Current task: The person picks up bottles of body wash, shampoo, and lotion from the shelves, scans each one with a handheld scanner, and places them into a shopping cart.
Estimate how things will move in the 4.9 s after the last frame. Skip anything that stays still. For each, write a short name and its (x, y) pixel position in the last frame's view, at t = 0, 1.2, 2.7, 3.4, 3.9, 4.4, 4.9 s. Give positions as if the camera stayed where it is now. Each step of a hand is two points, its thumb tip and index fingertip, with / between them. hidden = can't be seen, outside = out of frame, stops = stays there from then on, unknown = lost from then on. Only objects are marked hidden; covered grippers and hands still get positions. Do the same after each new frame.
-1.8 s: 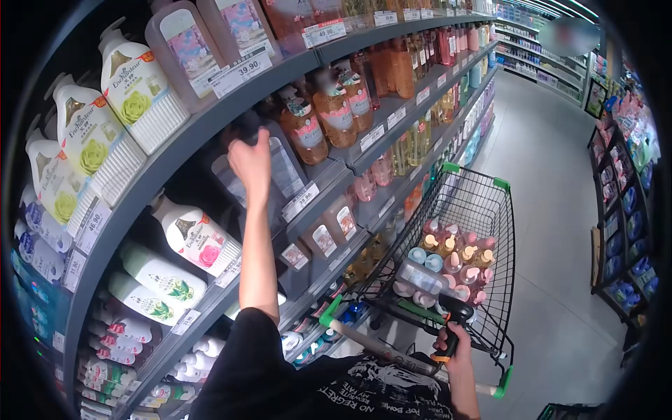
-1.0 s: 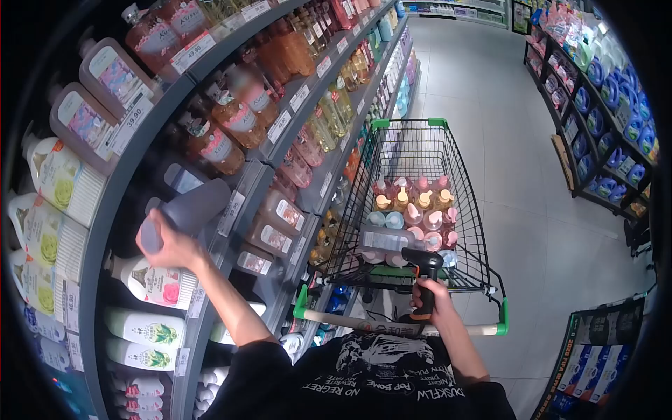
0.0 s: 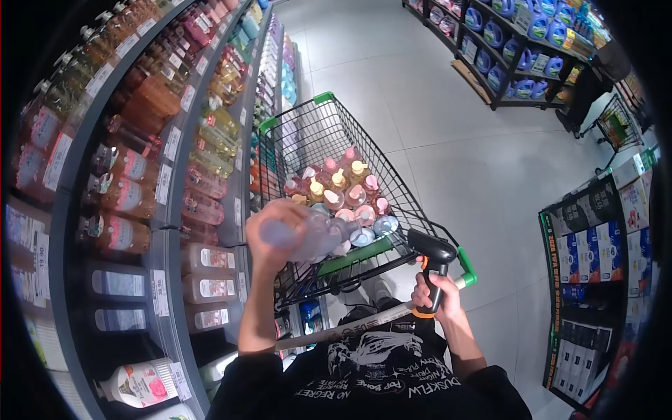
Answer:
black handheld barcode scanner: (434, 262) (432, 258) (415, 258) (419, 252) (384, 251) (323, 277) (328, 291)
wire shopping cart with green corners: (336, 205) (336, 205) (336, 205) (336, 205) (336, 205) (321, 209) (332, 209)
translucent purple bottle: (302, 233) (364, 208) (332, 218) (347, 212) (345, 222) stops
left hand: (306, 228)/(294, 223) (395, 212)/(393, 193) (312, 229)/(297, 213) (343, 224)/(332, 202) (308, 267)/(303, 250) (293, 329)/(282, 317) (194, 286)/(189, 286)
right hand: (436, 274)/(420, 258) (432, 272)/(418, 257) (418, 270)/(405, 256) (422, 267)/(408, 253) (394, 266)/(379, 251) (337, 287)/(318, 284) (340, 305)/(320, 298)

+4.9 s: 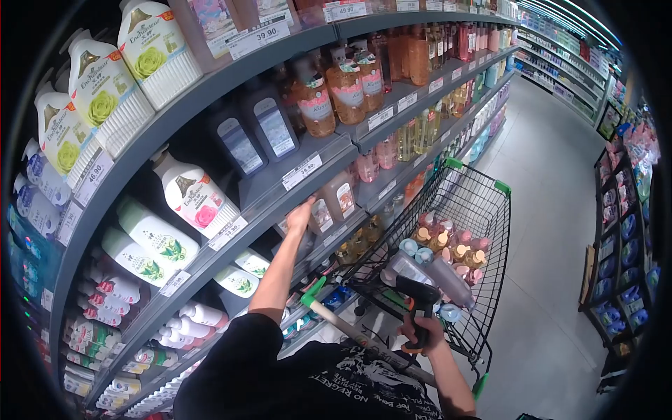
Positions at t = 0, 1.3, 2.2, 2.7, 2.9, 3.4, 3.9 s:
black handheld barcode scanner: (420, 303) (427, 308) (450, 302) (468, 302) (463, 299) (457, 296) (456, 296)
translucent brown bottle: (318, 212) (342, 258) (419, 274) (396, 281) (393, 276) (398, 278) (398, 278)
left hand: (316, 197)/(308, 192) (314, 256)/(311, 246) (421, 285)/(423, 274) (414, 310)/(420, 303) (406, 296)/(416, 286) (339, 180)/(326, 181) (340, 195)/(329, 195)
right hand: (419, 319)/(406, 303) (425, 323)/(414, 307) (447, 307)/(439, 293) (464, 305)/(460, 297) (461, 305)/(456, 295) (455, 300)/(450, 293) (454, 300)/(449, 292)

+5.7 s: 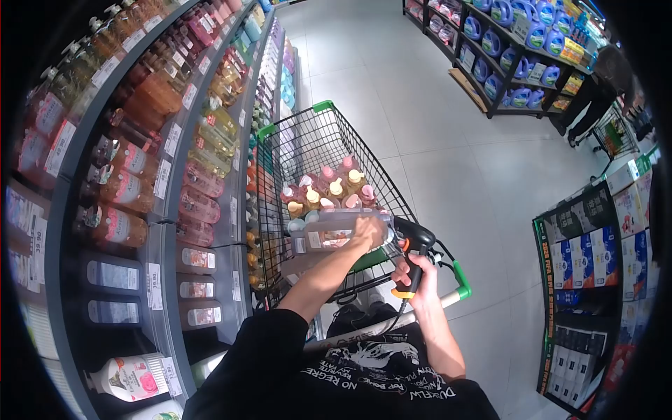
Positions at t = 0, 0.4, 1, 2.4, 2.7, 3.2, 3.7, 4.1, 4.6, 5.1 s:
black handheld barcode scanner: (415, 248) (404, 248) (377, 263) (378, 358) (377, 378) outside outside outside outside outside
wire shopping cart with green corners: (331, 210) (331, 210) (331, 210) (341, 264) (345, 280) (340, 313) (335, 330) (344, 331) stops
translucent brown bottle: (334, 236) (356, 236) (374, 363) stops
left hand: (377, 241)/(377, 233) (359, 220)/(350, 206) (309, 290)/(308, 282) (325, 362)/(324, 357) (328, 379)/(327, 371) outside/(294, 415) outside unknown
right hand: (413, 256)/(403, 245) (404, 255)/(392, 246) (376, 271)/(371, 266) (374, 365)/(373, 356) (373, 386)/(373, 378) outside outside outside outside outside

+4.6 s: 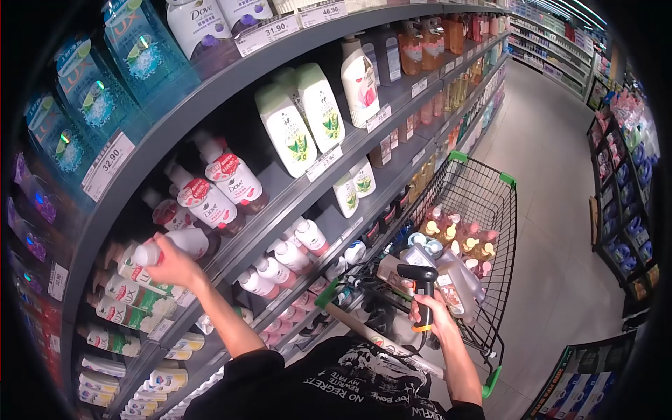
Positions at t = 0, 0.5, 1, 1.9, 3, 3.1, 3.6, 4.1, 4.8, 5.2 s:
black handheld barcode scanner: (421, 285) (439, 284) (426, 296) (476, 310) (418, 277) (424, 277) (422, 279) (397, 281) (494, 327) (492, 330)
white and red Dove pump bottle: (178, 247) (283, 265) (336, 271) (435, 233) (429, 247) stops
white and red Dove pump bottle: (206, 203) (206, 203) (206, 203) (206, 203) (206, 203) (209, 204) (186, 240) (296, 266) (488, 236) (488, 265)
left hand: (156, 234)/(154, 238) (255, 276)/(249, 269) (338, 285)/(330, 275) (453, 243)/(455, 236) (203, 213)/(186, 210) (188, 193)/(168, 195) (153, 242)/(152, 246) (281, 299)/(268, 295) (494, 244)/(494, 238) (490, 285)/(500, 269)
right hand: (418, 297)/(411, 287) (436, 300)/(425, 284) (431, 315)/(411, 296) (470, 319)/(466, 305) (416, 290)/(408, 278) (421, 292)/(414, 278) (419, 295)/(414, 281) (408, 306)/(378, 285) (485, 335)/(486, 320) (483, 334)/(485, 323)

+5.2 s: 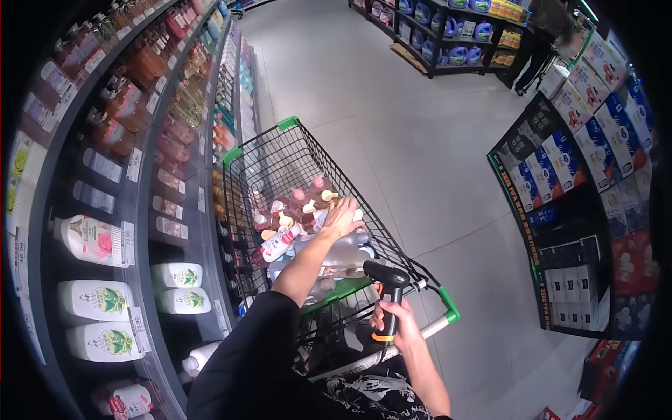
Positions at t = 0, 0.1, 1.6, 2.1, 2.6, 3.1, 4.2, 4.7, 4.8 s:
black handheld barcode scanner: (390, 288) (391, 287) (278, 365) (297, 396) (304, 407) outside (369, 373) (369, 368) (372, 365)
wire shopping cart with green corners: (310, 231) (310, 231) (312, 260) (320, 273) stops
white and red Dove pump bottle: (338, 215) (338, 215) (341, 267) stops
white and pink pump bottle: (233, 416) (233, 416) (233, 416) (231, 419) outside outside (261, 418) (281, 314) (282, 309)
left hand: (358, 227)/(352, 205) (357, 230)/(347, 206) (275, 375)/(272, 369) outside outside outside outside (309, 305)/(305, 303) (310, 303)/(306, 300)
right hand: (384, 304)/(378, 288) (384, 305)/(379, 289) (287, 375)/(282, 367) (305, 404)/(306, 398) (310, 415)/(310, 408) outside (369, 381)/(357, 370) (370, 380)/(359, 367) (372, 378)/(362, 364)

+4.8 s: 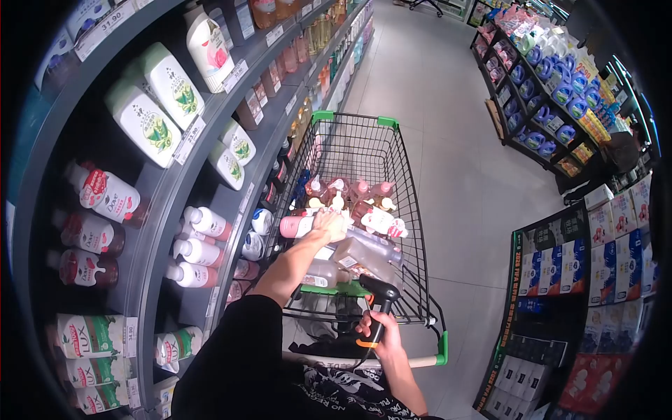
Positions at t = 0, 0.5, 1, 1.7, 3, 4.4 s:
black handheld barcode scanner: (379, 301) (371, 297) (372, 294) (369, 299) (346, 338) (338, 336)
white and pink pump bottle: (307, 227) (318, 189) (324, 187) stops
white and pink pump bottle: (192, 275) (192, 275) (192, 275) (193, 276) (236, 332) (243, 341)
left hand: (338, 233)/(335, 229) (346, 204)/(345, 191) (312, 231)/(308, 216) (189, 273)/(175, 277) (217, 370)/(210, 360) (195, 365)/(201, 360)
right hand: (374, 313)/(368, 299) (365, 313)/(361, 299) (366, 310)/(360, 298) (367, 310)/(362, 299) (353, 364)/(332, 338) (351, 349)/(327, 336)

